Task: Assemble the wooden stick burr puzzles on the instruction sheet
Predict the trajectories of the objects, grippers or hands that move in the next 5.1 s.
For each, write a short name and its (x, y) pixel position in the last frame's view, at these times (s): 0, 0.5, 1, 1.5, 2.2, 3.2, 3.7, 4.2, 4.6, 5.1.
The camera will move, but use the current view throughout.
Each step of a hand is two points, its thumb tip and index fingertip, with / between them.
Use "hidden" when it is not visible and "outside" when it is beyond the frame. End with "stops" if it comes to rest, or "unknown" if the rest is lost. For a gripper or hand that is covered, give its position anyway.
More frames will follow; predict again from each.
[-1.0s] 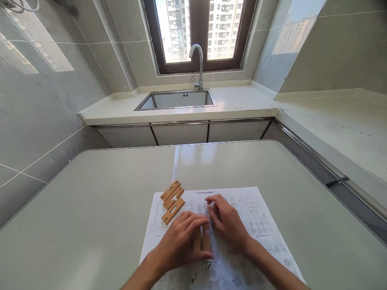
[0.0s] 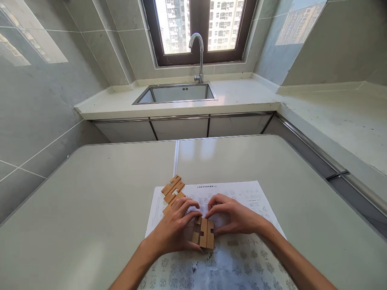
notched square wooden stick: (210, 234) (210, 225) (210, 213) (218, 199) (208, 214) (205, 208) (207, 198) (206, 197) (203, 198) (199, 201)
notched square wooden stick: (204, 233) (204, 224) (204, 220) (204, 221) hidden hidden (203, 228) stops
notched square wooden stick: (197, 232) (196, 224) (196, 221) (199, 224) (199, 219) (196, 223) (187, 209) (188, 199) (190, 201) (192, 204)
left hand: (202, 253)/(203, 217) (204, 238)/(201, 213) (205, 236)/(199, 209) (210, 246)/(205, 211) (206, 233)/(199, 203) (205, 226)/(204, 236) (195, 209)/(193, 221) (190, 201)/(200, 200) (190, 199)/(199, 203) (195, 211)/(194, 218)
right hand: (214, 236)/(205, 222) (213, 236)/(205, 213) (213, 227)/(205, 200) (222, 185)/(211, 202) (213, 214)/(205, 225) (204, 218)/(195, 221) (207, 207)/(202, 206) (207, 205)/(207, 201) (206, 206)/(206, 205) (205, 208)/(201, 207)

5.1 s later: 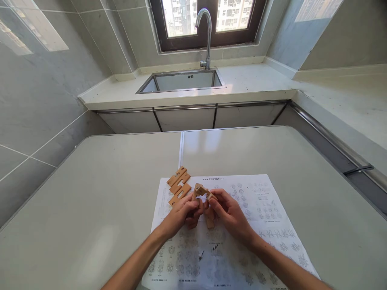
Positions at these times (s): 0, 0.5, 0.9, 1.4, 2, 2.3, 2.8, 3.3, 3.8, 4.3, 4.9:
notched square wooden stick: (204, 192) (205, 196) (203, 197) (202, 197) (201, 200) (201, 198) (201, 198) (202, 198) (203, 198) (200, 201) (203, 199)
notched square wooden stick: (197, 195) (199, 196) (199, 195) (198, 196) (200, 198) (200, 199) (200, 201) (202, 200) (201, 201) stops
left hand: (200, 202)/(199, 208) (206, 206)/(202, 213) (205, 204)/(209, 190) (205, 204)/(201, 180) (208, 207)/(205, 184) (208, 208)/(201, 183) (210, 210)/(205, 187) (204, 201)/(205, 188) (204, 201)/(205, 188) (206, 203)/(203, 184) (212, 215)/(205, 186)

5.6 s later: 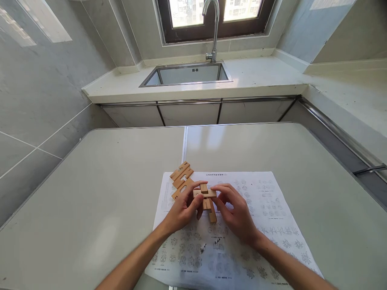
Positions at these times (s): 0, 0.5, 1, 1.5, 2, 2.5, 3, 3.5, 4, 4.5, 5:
notched square wooden stick: (205, 194) (205, 194) (206, 192) (208, 192) (209, 192) (207, 192) (198, 184) (198, 184) (199, 185) (202, 186) (205, 189)
notched square wooden stick: (212, 213) (212, 213) (212, 213) (212, 213) (212, 213) (212, 213) (212, 213) (211, 208) (216, 197) (216, 187) (216, 190)
notched square wooden stick: (205, 198) (205, 199) (208, 199) (211, 200) (211, 200) (208, 198) (198, 186) (198, 186) (200, 188) (203, 191) (206, 195)
left hand: (202, 195)/(207, 183) (203, 196)/(208, 188) (202, 194)/(210, 185) (206, 199)/(208, 190) (205, 198)/(208, 192) (213, 211)/(210, 187) (201, 195)/(199, 177) (200, 195)/(199, 176) (203, 198)/(201, 178) (208, 202)/(202, 180) (213, 209)/(206, 183)
right hand: (214, 197)/(210, 192) (214, 197)/(211, 193) (214, 195)/(212, 191) (216, 195)/(212, 191) (216, 195)/(213, 191) (215, 196)/(212, 191) (205, 211)/(204, 189) (208, 220)/(201, 192) (214, 198)/(214, 195) (215, 193)/(212, 183) (214, 197)/(217, 194)

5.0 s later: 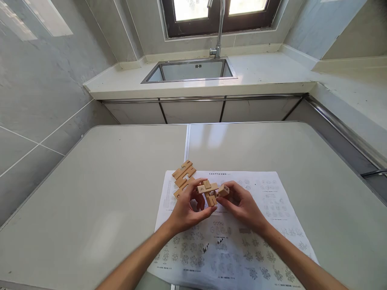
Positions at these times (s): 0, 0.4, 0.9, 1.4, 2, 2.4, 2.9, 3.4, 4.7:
notched square wooden stick: (207, 188) (207, 189) (209, 197) (209, 197) (206, 194) (208, 203) (211, 203) (216, 192) (267, 171)
notched square wooden stick: (223, 192) (220, 191) (219, 195) (219, 196) (216, 195) (217, 202) (220, 201) (220, 188) (265, 171)
notched square wooden stick: (209, 194) (210, 195) (213, 199) (213, 199) (212, 200) (214, 205) (216, 206) (216, 194) (266, 171)
left hand: (216, 208)/(208, 182) (215, 208)/(208, 183) (213, 208)/(211, 189) (218, 212)/(212, 189) (218, 216)/(209, 189) (218, 225)/(214, 191) (219, 225)/(216, 189) (217, 214)/(212, 182) (214, 200)/(216, 198)
right hand: (217, 197)/(220, 194) (220, 194)/(222, 198) (217, 198)/(223, 202) (217, 200)/(223, 204) (220, 195)/(217, 191) (222, 197)/(226, 215) (221, 196)/(227, 218) (224, 191)/(229, 216) (234, 181)/(234, 189)

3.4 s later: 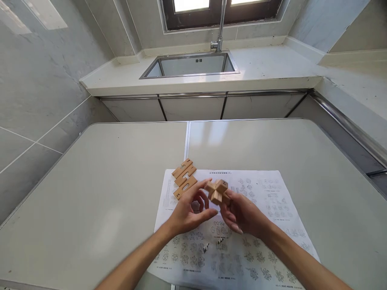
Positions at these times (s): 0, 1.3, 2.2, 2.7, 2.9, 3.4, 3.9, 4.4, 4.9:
notched square wooden stick: (216, 193) (270, 171) stops
notched square wooden stick: (221, 188) (268, 171) stops
notched square wooden stick: (217, 195) (268, 171) stops
left hand: (218, 215)/(213, 182) (214, 201)/(216, 198) (216, 203)/(215, 206) stops
right hand: (225, 191)/(230, 217) (235, 180)/(236, 189) (216, 198)/(217, 204) stops

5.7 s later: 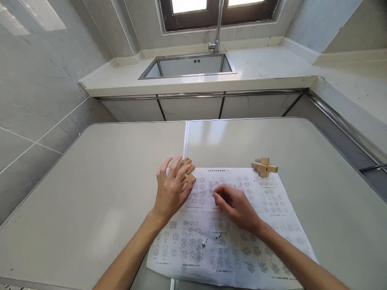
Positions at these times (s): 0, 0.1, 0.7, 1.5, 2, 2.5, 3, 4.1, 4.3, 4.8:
flat notched wooden slat: (183, 164) (183, 164) (183, 165) (205, 181) (204, 182) (201, 180) (195, 174) (204, 182) (204, 182) (207, 186)
flat notched wooden slat: (188, 171) (188, 171) (188, 171) (205, 190) stops
flat wooden slat with oval slot: (186, 183) (186, 183) (186, 184) (202, 201) (201, 207) (203, 208) (220, 184) (218, 177) (217, 177) (220, 179)
left hand: (191, 179)/(191, 167) (192, 180)/(190, 164) (194, 182)/(189, 165) (202, 191)/(203, 176) (198, 186)/(200, 180) (197, 183)/(197, 185) (192, 175)/(192, 179) (204, 186)/(202, 189) (204, 186)/(203, 189) (208, 191)/(205, 193)
right hand: (214, 194)/(215, 200) (215, 195)/(216, 201) (215, 195)/(215, 201) (215, 196)/(216, 202) (208, 208)/(204, 201) (205, 213)/(210, 209) (223, 186)/(222, 191) (222, 190)/(216, 170) (221, 191)/(217, 169) (223, 187)/(215, 171)

